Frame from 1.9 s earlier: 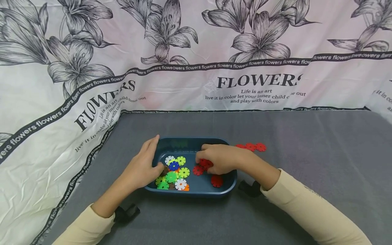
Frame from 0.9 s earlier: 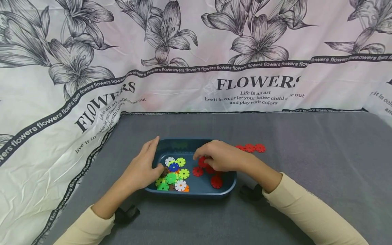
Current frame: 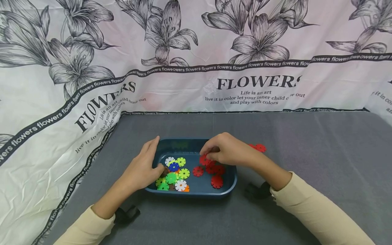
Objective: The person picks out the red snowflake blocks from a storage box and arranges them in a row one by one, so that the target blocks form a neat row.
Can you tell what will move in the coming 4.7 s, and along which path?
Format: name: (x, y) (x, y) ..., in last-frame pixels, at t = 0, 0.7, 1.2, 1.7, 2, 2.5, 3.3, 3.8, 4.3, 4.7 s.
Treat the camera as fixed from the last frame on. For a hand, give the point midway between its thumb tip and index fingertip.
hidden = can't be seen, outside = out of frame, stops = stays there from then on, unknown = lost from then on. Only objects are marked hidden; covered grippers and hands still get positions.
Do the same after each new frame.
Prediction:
red snowflake block: (205, 160) (218, 154) (232, 151) (249, 147) (260, 140) (270, 139) (274, 147) (272, 147) stops
right hand: (207, 157) (221, 150) (235, 147) (252, 143) (263, 136) (273, 136) (277, 143) (275, 144) (273, 144) (270, 148)

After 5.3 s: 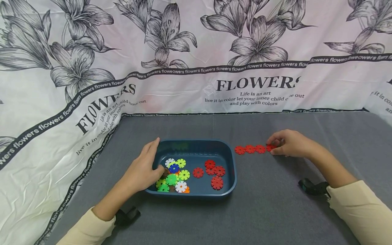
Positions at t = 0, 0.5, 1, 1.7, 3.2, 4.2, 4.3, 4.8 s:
right hand: (271, 149) (270, 149) (270, 148) (255, 146) (210, 180) (205, 183) (205, 183) (209, 181)

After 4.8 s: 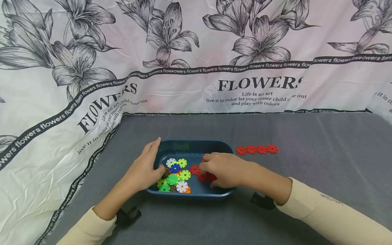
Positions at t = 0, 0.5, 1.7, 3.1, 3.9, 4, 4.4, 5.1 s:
red snowflake block: hidden hidden (212, 168) (211, 164) (216, 161) (219, 159) (231, 156) (252, 153)
right hand: (210, 181) (215, 181) (218, 171) (214, 162) (222, 157) (224, 155) (236, 152) (259, 148)

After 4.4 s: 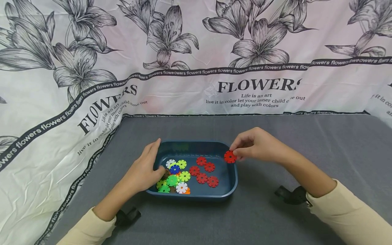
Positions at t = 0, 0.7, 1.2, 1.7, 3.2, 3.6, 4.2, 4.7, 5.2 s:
red snowflake block: (230, 157) (252, 154) (266, 149) (276, 146) (284, 150) (280, 149) (280, 150) stops
right hand: (236, 153) (258, 149) (271, 145) (281, 142) (287, 147) (279, 152) (280, 153) (283, 151) (260, 160)

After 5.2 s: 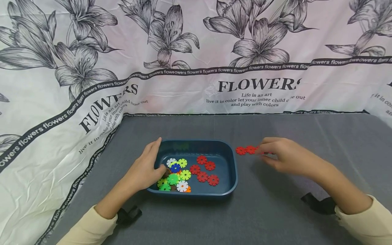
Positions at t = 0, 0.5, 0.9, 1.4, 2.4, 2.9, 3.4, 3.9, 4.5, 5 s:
red snowflake block: (213, 180) (213, 180) (211, 180) (212, 179) (211, 178) (211, 177) (215, 178) (218, 178) (212, 175) (210, 173)
right hand: (260, 159) (222, 168) (213, 182) (215, 180) (214, 183) (214, 183) (216, 183) (217, 182) (213, 172) (213, 170)

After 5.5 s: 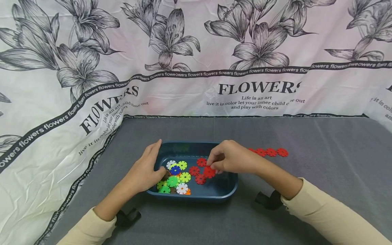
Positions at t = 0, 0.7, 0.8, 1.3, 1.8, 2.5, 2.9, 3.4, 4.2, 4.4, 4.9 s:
red snowflake block: (209, 172) (215, 167) (216, 166) (223, 162) (236, 157) (255, 152) (268, 148) (279, 148) (292, 150) stops
right hand: (213, 168) (219, 161) (220, 161) (228, 157) (241, 153) (261, 147) (273, 145) (285, 144) (296, 148) stops

